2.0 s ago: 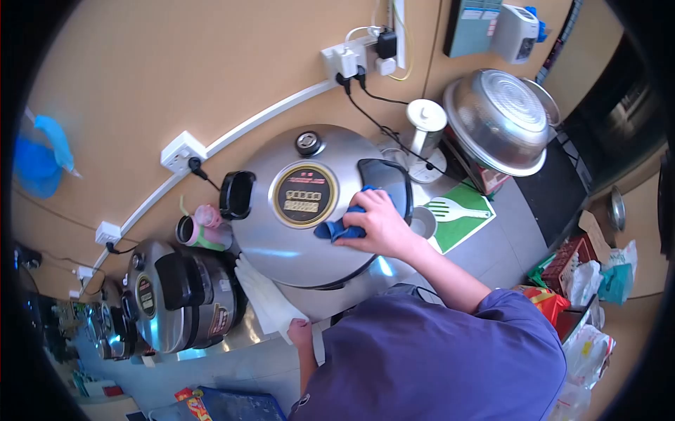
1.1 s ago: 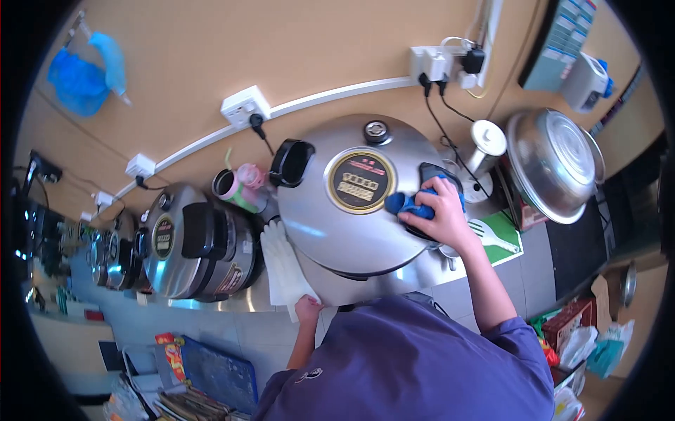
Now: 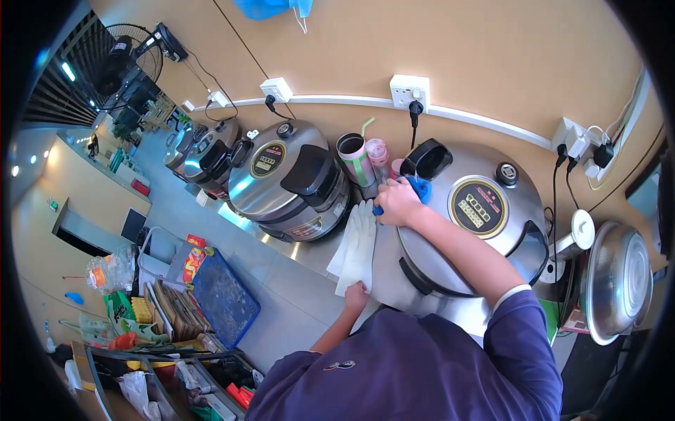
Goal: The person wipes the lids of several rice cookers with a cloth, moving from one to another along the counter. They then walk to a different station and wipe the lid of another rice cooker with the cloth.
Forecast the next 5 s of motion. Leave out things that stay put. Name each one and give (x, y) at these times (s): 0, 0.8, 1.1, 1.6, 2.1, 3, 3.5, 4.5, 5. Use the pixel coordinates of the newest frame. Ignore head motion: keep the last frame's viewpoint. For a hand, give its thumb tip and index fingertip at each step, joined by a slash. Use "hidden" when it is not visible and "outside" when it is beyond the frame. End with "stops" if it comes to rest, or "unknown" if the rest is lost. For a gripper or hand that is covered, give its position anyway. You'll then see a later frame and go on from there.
blue cleaning cloth: (416, 189) (475, 281) (524, 281) (515, 244) (501, 212) (495, 201) (492, 202) (455, 281) (423, 334)
left hand: (365, 293)/(364, 289) (363, 293)/(365, 292) (364, 293)/(369, 295) (372, 296)/(366, 292) (370, 298)/(366, 293) (373, 296)/(369, 287) (382, 297)/(376, 291) (309, 371)/(310, 373) (317, 353)/(320, 353)
right hand: (382, 219)/(382, 208) (449, 298)/(463, 294) (511, 285)/(524, 294) (499, 245)/(513, 242) (487, 212)/(498, 204) (482, 199)/(494, 195) (483, 204)/(493, 196) (442, 281)/(454, 287) (404, 385)/(409, 386)

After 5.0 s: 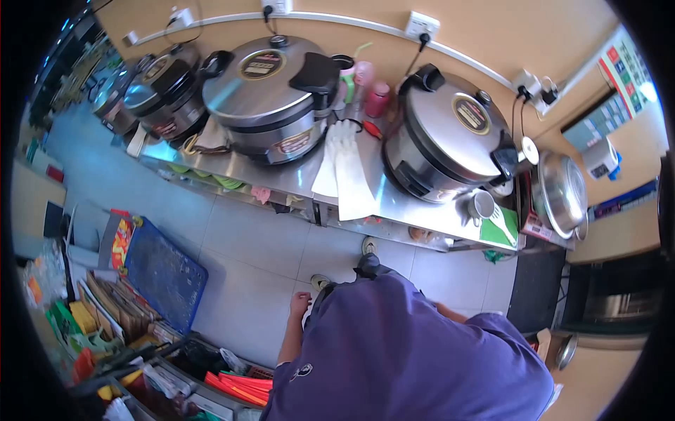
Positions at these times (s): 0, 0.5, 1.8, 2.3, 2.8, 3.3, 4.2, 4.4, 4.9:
blue cleaning cloth: (434, 225) (414, 265) (319, 97) (328, 129) (328, 139) (337, 156) (353, 130) (340, 104) (304, 69)
left hand: (308, 295)/(309, 295) (292, 327)/(294, 326) (278, 334)/(281, 331) (201, 262)/(206, 265) (200, 194)/(206, 198) (208, 186)/(210, 185) stops
right hand: (406, 304)/(409, 306) (401, 274)/(400, 257) (248, 124)/(257, 90) (247, 107)/(250, 93) (242, 98)/(256, 73) (240, 92)/(270, 65) (244, 72)/(252, 51) (238, 63)/(246, 45) (237, 48)/(247, 41)

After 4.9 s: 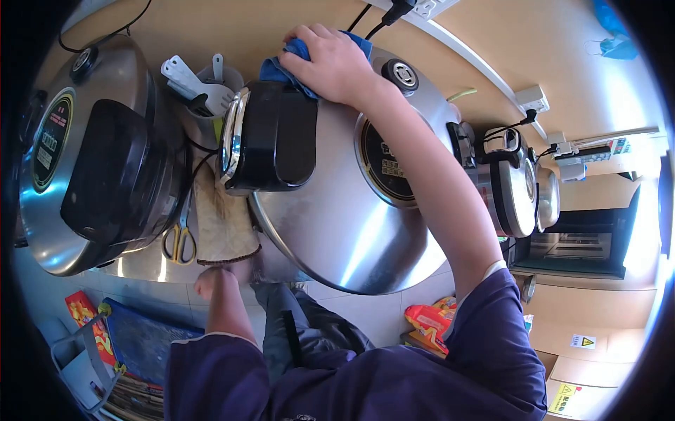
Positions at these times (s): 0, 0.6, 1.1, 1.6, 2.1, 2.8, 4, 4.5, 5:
blue cleaning cloth: (301, 61) (344, 169) (390, 204) (360, 168) (402, 226) (394, 167) (390, 181) stops
left hand: (222, 281)/(216, 284) (222, 281)/(215, 282) (221, 283)/(214, 282) (221, 282)/(214, 280) (219, 282)/(211, 279) (218, 283)/(208, 278) (215, 271)/(213, 282) (189, 294)/(205, 295) (367, 251)/(347, 241)
right hand: (283, 59)/(294, 37) (320, 222)/(324, 158) (376, 255)/(383, 200) (332, 234)/(332, 178) (393, 279)/(407, 215) (382, 215)/(407, 149) unknown

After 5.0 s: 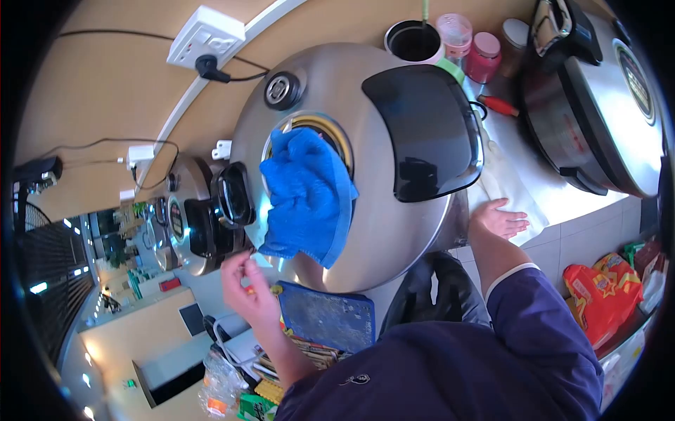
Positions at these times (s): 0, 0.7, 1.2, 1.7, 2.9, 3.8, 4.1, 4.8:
blue cleaning cloth: (307, 196) (320, 185) (338, 158) (352, 94) (424, 192) (335, 167) (335, 126) (341, 246)
left hand: (249, 265)/(245, 259) (334, 192)/(317, 150) (348, 150)/(343, 109) (365, 67)/(348, 49) (461, 250)/(467, 244) (352, 166)/(345, 128) (365, 116)/(354, 76) (372, 286)/(375, 262)

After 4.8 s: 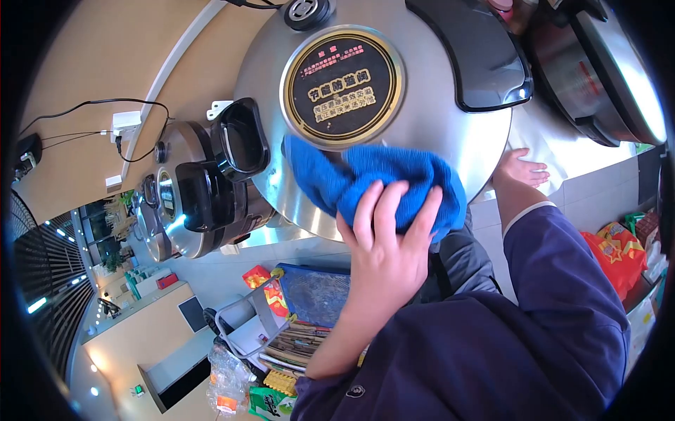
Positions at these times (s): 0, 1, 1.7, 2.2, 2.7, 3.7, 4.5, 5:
blue cleaning cloth: (380, 187) (348, 91) (355, 232) (449, 339) (412, 350) (301, 363) (221, 326) (194, 297)
left hand: (429, 228)/(437, 192) (387, 97)/(352, 59) (410, 243)/(389, 233) (437, 332)/(436, 336) (446, 337)/(447, 335) (306, 368)/(303, 367) (228, 342)/(213, 335) (210, 325)/(197, 321)
right hand: (524, 147)/(544, 165) (521, 159)/(536, 178) (511, 145)/(530, 154) (511, 124)/(531, 130) (511, 122)/(532, 127) (325, 359)/(319, 347) (224, 315)/(229, 312) (194, 286)/(201, 284)

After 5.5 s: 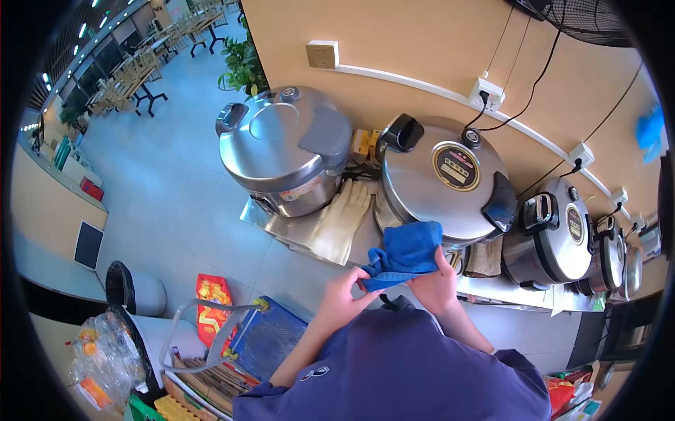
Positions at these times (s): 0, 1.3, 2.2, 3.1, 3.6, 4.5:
blue cleaning cloth: (403, 254) (435, 180) (440, 192) (430, 123) (433, 146) (390, 165)
left hand: (379, 292)/(371, 279) (435, 238)/(421, 191) (391, 235)/(374, 217) (331, 259)/(326, 248) (310, 250)/(307, 252) (310, 248)/(306, 252)
right hand: (440, 245)/(413, 238) (425, 195)/(442, 177) (420, 210)/(449, 180) (420, 114)/(429, 114) (423, 153)/(433, 136) (380, 177)/(384, 159)

